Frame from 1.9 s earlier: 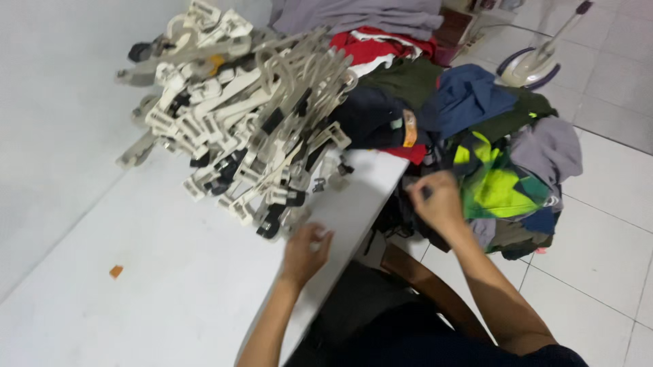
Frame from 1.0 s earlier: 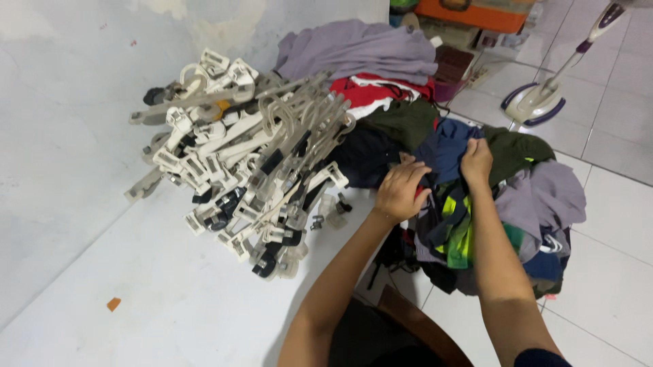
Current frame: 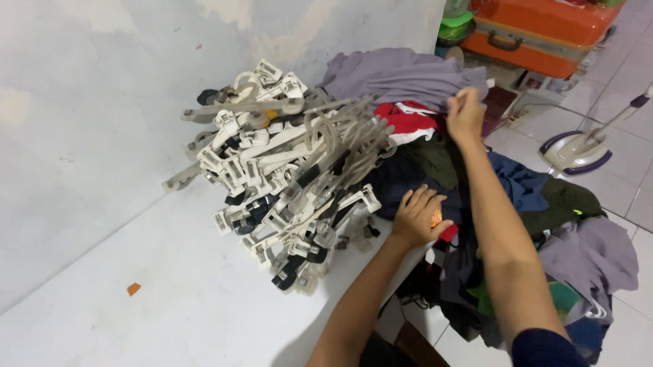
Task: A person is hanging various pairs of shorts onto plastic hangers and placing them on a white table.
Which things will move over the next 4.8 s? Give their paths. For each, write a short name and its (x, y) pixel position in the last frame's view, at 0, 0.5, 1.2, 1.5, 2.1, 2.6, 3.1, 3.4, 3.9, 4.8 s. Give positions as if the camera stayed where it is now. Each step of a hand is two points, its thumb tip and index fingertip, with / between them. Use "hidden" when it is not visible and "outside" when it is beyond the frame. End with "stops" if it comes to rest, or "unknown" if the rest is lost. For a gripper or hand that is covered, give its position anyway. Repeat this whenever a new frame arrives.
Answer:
blue shorts: (515, 183) (515, 187) (518, 212) (480, 214) (442, 251) (407, 286) (357, 323) (295, 361) outside outside
left hand: (454, 223)/(443, 198) (455, 228)/(447, 200) (455, 227)/(461, 207) (433, 221)/(429, 210) (388, 224)/(407, 232) (397, 274)/(391, 267) (341, 342)/(326, 311) (279, 298)/(284, 289) (219, 365)/(217, 349) outside
right hand: (451, 98)/(460, 97) (477, 191)/(495, 180) (443, 234)/(455, 226) (487, 205)/(529, 197) (410, 249)/(413, 263) (435, 227)/(453, 227) (380, 274)/(390, 256) (307, 361)/(315, 319) outside/(208, 324) (213, 292)/(219, 262)

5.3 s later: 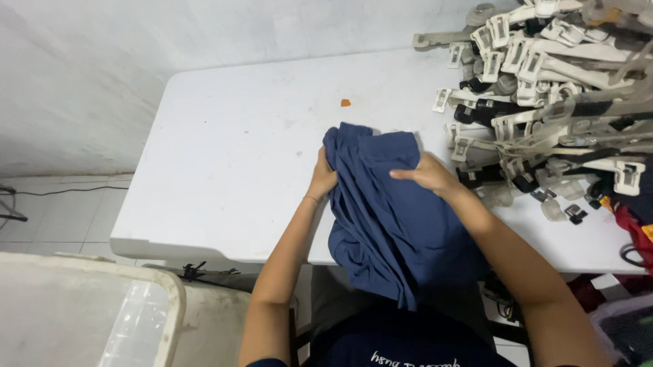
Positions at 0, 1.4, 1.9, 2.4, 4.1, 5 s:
blue shorts: (398, 212) (399, 187) (380, 176) (390, 187) (390, 187) (393, 209)
blue shorts: hidden (443, 232) (561, 240) hidden (631, 307) (631, 307)
left hand: (354, 161)/(333, 139) (336, 138)/(332, 140) (315, 138)/(310, 136) (416, 202)/(411, 170) (429, 171)/(425, 153) (340, 149)/(323, 133)
right hand: (388, 171)/(395, 153) (470, 250)/(485, 234) (615, 234)/(612, 222) unknown

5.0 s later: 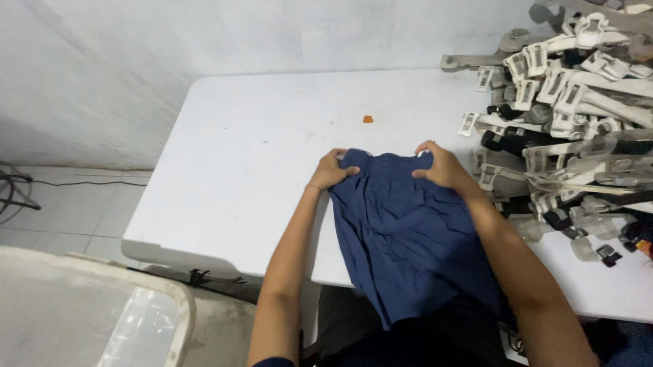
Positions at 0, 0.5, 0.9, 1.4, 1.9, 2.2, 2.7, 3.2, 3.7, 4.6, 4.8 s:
blue shorts: (408, 229) (409, 210) (408, 205) (411, 201) (409, 202) (411, 202) (411, 196) (410, 209) (410, 209) (406, 213) (409, 216)
left hand: (358, 165)/(342, 148) (377, 159)/(372, 139) (362, 201)/(366, 183) (344, 272)/(347, 265) (341, 201)/(339, 198) (361, 172)/(346, 154) (347, 265)/(351, 264) (402, 241)/(409, 219) (406, 251)/(394, 221) (363, 164)/(347, 154) (337, 234)/(356, 222)
right hand: (411, 173)/(417, 151) (405, 154)/(419, 137) (402, 184)/(405, 163) (468, 273)/(463, 264) (473, 238)/(468, 235) (469, 162)/(483, 155) (481, 287)/(468, 283) (407, 253)/(402, 229) (405, 249)/(417, 219) (452, 177)/(451, 163) (461, 241)/(458, 230)

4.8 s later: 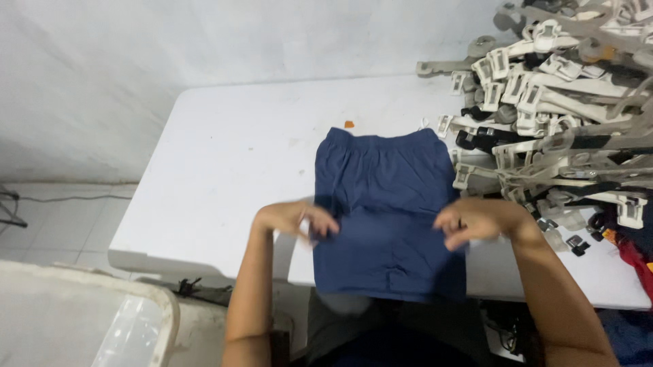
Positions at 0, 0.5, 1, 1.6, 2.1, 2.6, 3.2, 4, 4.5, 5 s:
left hand: (318, 231)/(336, 219) (362, 172)/(350, 157) (429, 166)/(427, 152) (444, 143)/(449, 138) (339, 151)/(336, 136) (378, 155)/(376, 149) (445, 155)/(445, 152) (396, 293)/(392, 282) (392, 249)/(391, 232) (357, 176)/(343, 156)
right hand: (435, 232)/(433, 222) (387, 163)/(400, 141) (405, 268)/(407, 244) (415, 276)/(423, 271) (400, 180)/(419, 163) (424, 243)/(439, 227) (451, 279)/(452, 267) (402, 167)/(416, 152) (398, 163)/(415, 152) (373, 163)/(383, 147)

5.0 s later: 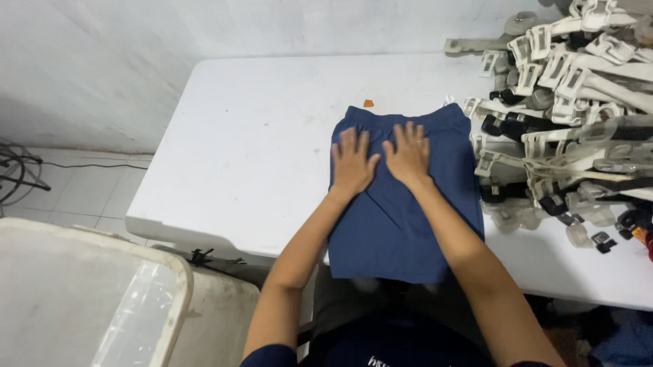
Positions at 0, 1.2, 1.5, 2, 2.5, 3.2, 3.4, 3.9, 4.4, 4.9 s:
translucent gray clip hanger: hidden hidden hidden outside outside (504, 116) (439, 129) (420, 136) stops
left hand: (374, 155)/(361, 134) (428, 152)/(407, 134) (482, 166)/(475, 143) (512, 163)/(516, 147) (623, 135)/(620, 120) (432, 112)/(429, 104) (371, 116)/(365, 113) (356, 125)/(352, 122) (356, 131)/(353, 118) (358, 138)/(355, 122)
right hand: (391, 143)/(403, 127) (423, 182)/(436, 167) (486, 190)/(487, 189) outside outside (444, 112)/(446, 93) (376, 122)/(381, 110) (361, 131)/(370, 124) (357, 128)/(367, 127) (354, 127)/(366, 128)

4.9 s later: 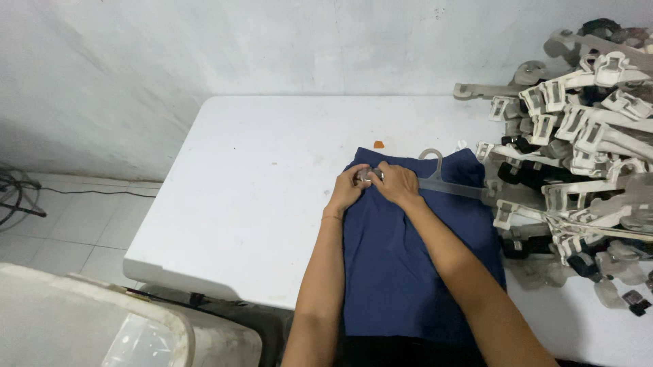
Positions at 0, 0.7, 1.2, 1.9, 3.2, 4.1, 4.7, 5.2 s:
translucent gray clip hanger: (435, 185) (435, 181) (435, 187) (435, 187) (440, 190) (447, 189) (448, 188) (450, 165)
left hand: (372, 183)/(370, 166) (371, 179)/(367, 166) (369, 176)/(367, 165) (362, 163)/(367, 172) (368, 175)/(370, 170) (379, 178)/(378, 171) (381, 177)/(378, 167) (385, 168)/(377, 159)
right hand: (369, 173)/(381, 174) (370, 173)/(371, 167) (371, 172)/(372, 167) (370, 175)/(380, 176) (372, 174)/(377, 171) (383, 168)/(389, 176) (384, 175)/(384, 169) (384, 140)/(385, 136)

